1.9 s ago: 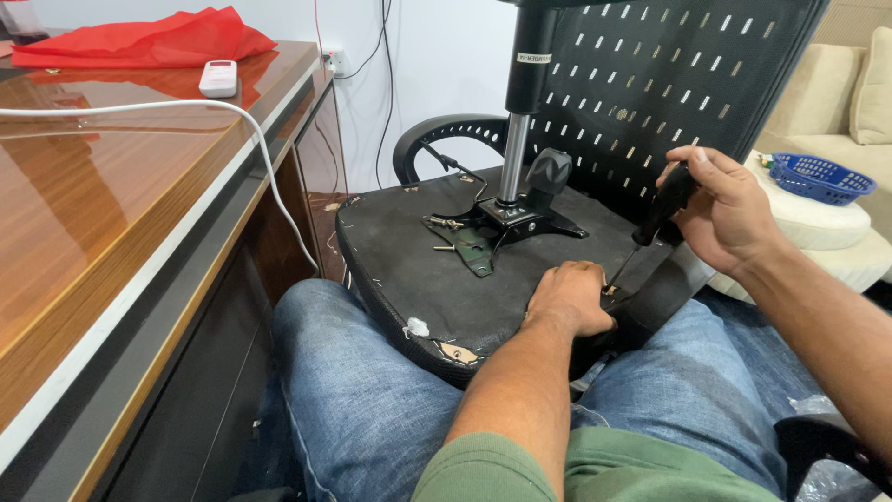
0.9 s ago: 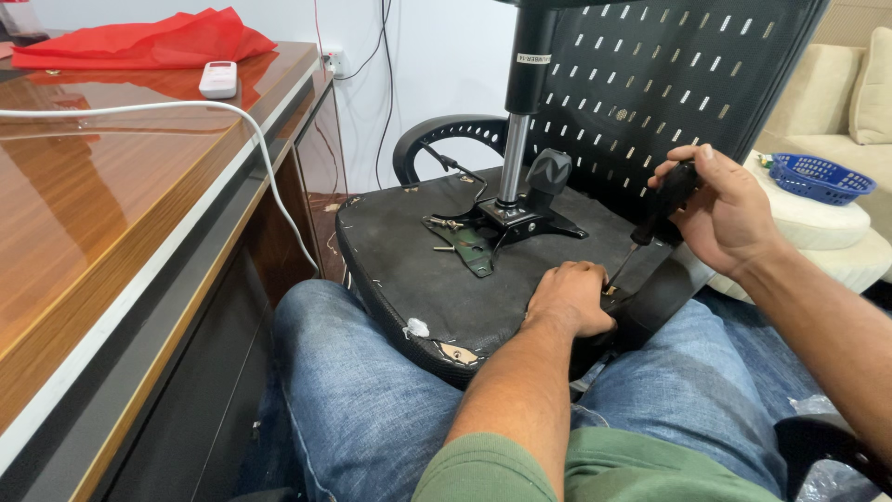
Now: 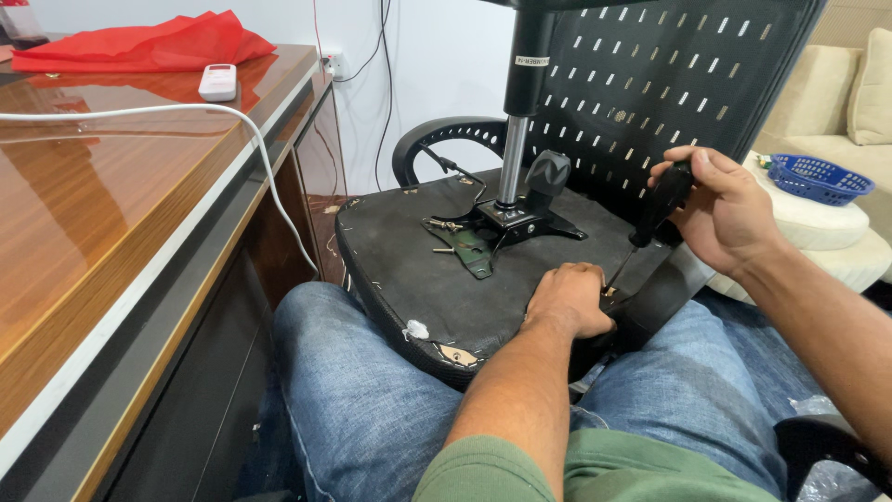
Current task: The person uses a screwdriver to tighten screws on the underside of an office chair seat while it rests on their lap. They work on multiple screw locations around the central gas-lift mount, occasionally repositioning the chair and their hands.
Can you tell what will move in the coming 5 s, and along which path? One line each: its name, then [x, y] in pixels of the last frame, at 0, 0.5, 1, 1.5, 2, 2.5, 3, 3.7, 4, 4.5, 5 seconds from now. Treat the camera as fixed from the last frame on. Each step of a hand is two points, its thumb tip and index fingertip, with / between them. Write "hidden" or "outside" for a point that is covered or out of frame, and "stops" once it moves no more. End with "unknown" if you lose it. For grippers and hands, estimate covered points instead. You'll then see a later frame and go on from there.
right hand: [699, 150]/[676, 158] [699, 155]/[674, 161] [704, 155]/[675, 157] [697, 156]/[668, 160] [700, 158]/[677, 162] [702, 155]/[673, 162] [715, 152]/[707, 186] [702, 171]/[695, 180] [695, 150]/[692, 179] [693, 168]/[683, 174] [680, 160]/[665, 170]

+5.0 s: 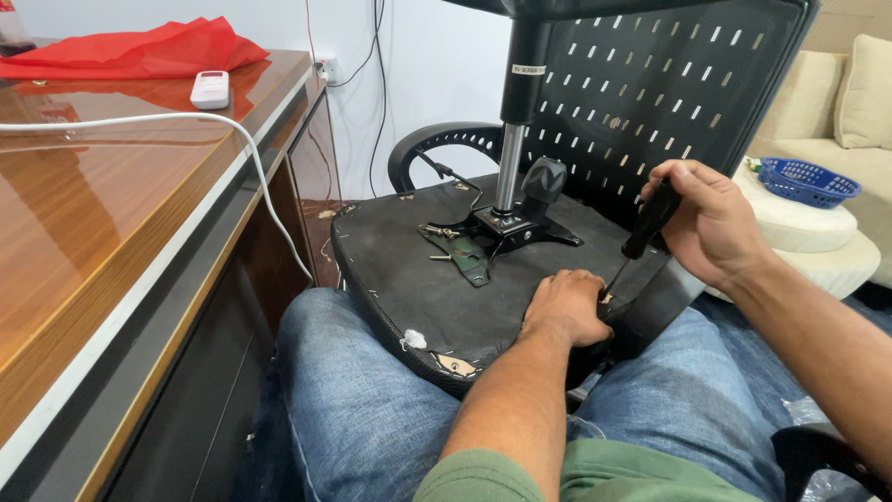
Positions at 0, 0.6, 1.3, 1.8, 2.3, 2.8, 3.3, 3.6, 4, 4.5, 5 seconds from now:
left hand: [606, 335]/[600, 289] [608, 334]/[600, 290] [608, 334]/[597, 292] [607, 331]/[601, 289] [604, 301]/[600, 288] [603, 298]/[597, 289] [595, 306]/[593, 292] [596, 305]/[594, 293] [595, 300]/[593, 288] [606, 296]/[592, 290] [606, 297]/[598, 288]
right hand: [676, 165]/[661, 175] [693, 161]/[674, 171] [707, 151]/[675, 172] [705, 148]/[676, 170] [704, 147]/[672, 171] [692, 147]/[656, 162] [678, 159]/[660, 162] [687, 156]/[665, 162] [662, 173]/[658, 161] [687, 161]/[664, 158] [687, 165]/[667, 161]

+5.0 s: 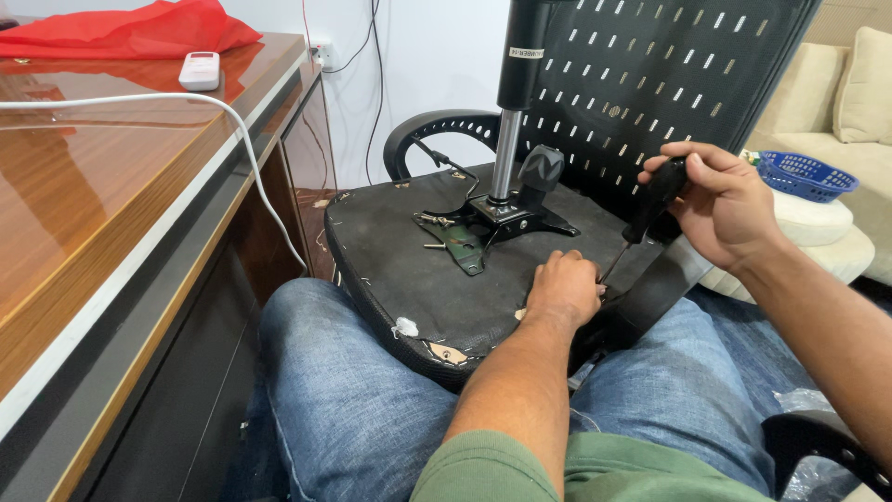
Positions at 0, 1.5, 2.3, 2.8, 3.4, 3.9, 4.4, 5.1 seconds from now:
right hand: [691, 156]/[671, 152] [673, 155]/[666, 154] [686, 154]/[676, 152] [673, 159]/[662, 154] [690, 153]/[670, 159] [699, 144]/[680, 148] [701, 147]/[678, 150] [682, 148]/[670, 152]

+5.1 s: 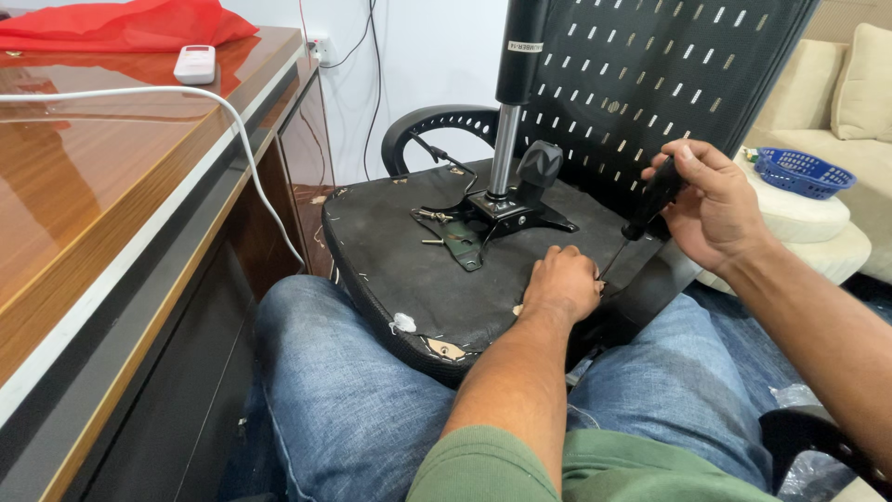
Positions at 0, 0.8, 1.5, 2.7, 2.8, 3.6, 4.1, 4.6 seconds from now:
black-handled screwdriver: [645, 213] [644, 217] [644, 214] [659, 201] [661, 203] [655, 218] stops
right hand: [683, 145]/[670, 149] [695, 147]/[671, 155] [689, 149]/[665, 144] [724, 133]/[698, 132] [724, 136]/[697, 136] [712, 158]/[688, 156] [718, 161]/[691, 161] [712, 161]/[689, 164]

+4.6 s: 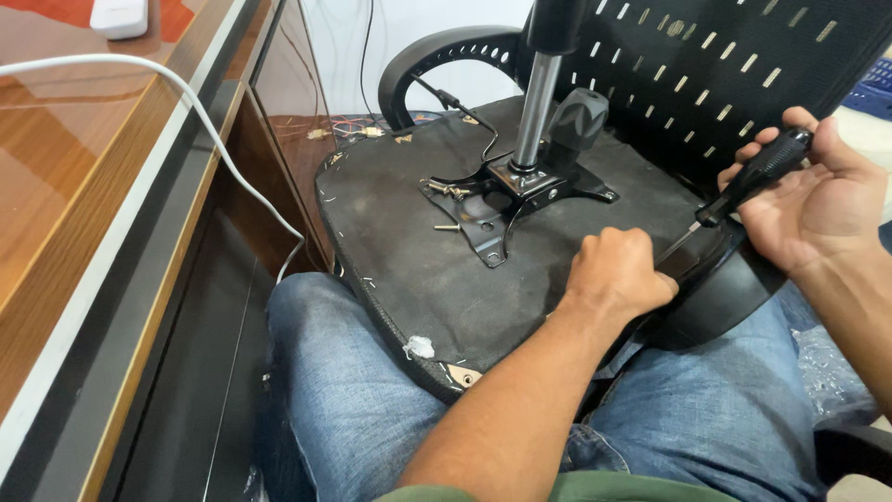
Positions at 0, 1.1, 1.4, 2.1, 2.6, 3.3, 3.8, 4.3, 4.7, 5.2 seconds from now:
black-handled screwdriver: [728, 201] [727, 202] [727, 203] [720, 195] [708, 204] [715, 218] [738, 191] [697, 204] [675, 214] [679, 211]
left hand: [657, 282]/[636, 266] [483, 228]/[481, 215] [432, 216]/[416, 191] [399, 256]/[334, 235] [402, 255]/[333, 238] [396, 253]/[327, 251] [424, 278]/[367, 289] [414, 273]/[342, 257] [414, 277]/[338, 269] [452, 296]/[396, 241]
right hand: [832, 122]/[795, 127] [835, 124]/[793, 133] [837, 125]/[792, 133] [827, 116]/[788, 126] [780, 123]/[753, 129] [752, 188]/[763, 157] [820, 142]/[825, 155] [757, 164]/[780, 111] [730, 175]/[749, 115] [738, 164]/[751, 97]

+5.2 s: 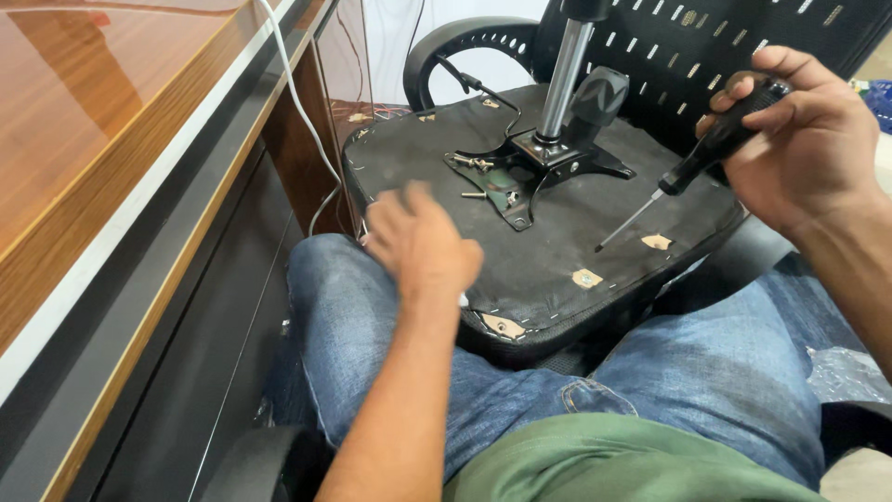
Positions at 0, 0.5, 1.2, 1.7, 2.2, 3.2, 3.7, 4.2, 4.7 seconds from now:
black-handled screwdriver: [691, 166] [674, 184] [676, 193] [673, 197] [660, 201] [654, 204] stops
left hand: [472, 251]/[424, 195] [584, 284]/[583, 272] [598, 285]/[590, 272] stops
right hand: [748, 120]/[763, 58] [724, 146]/[723, 93] [723, 159]/[724, 98] [719, 163]/[729, 101] [691, 137]/[672, 104] [721, 123]/[680, 111] [727, 125]/[684, 115] [729, 124]/[692, 132] [737, 111]/[692, 124]

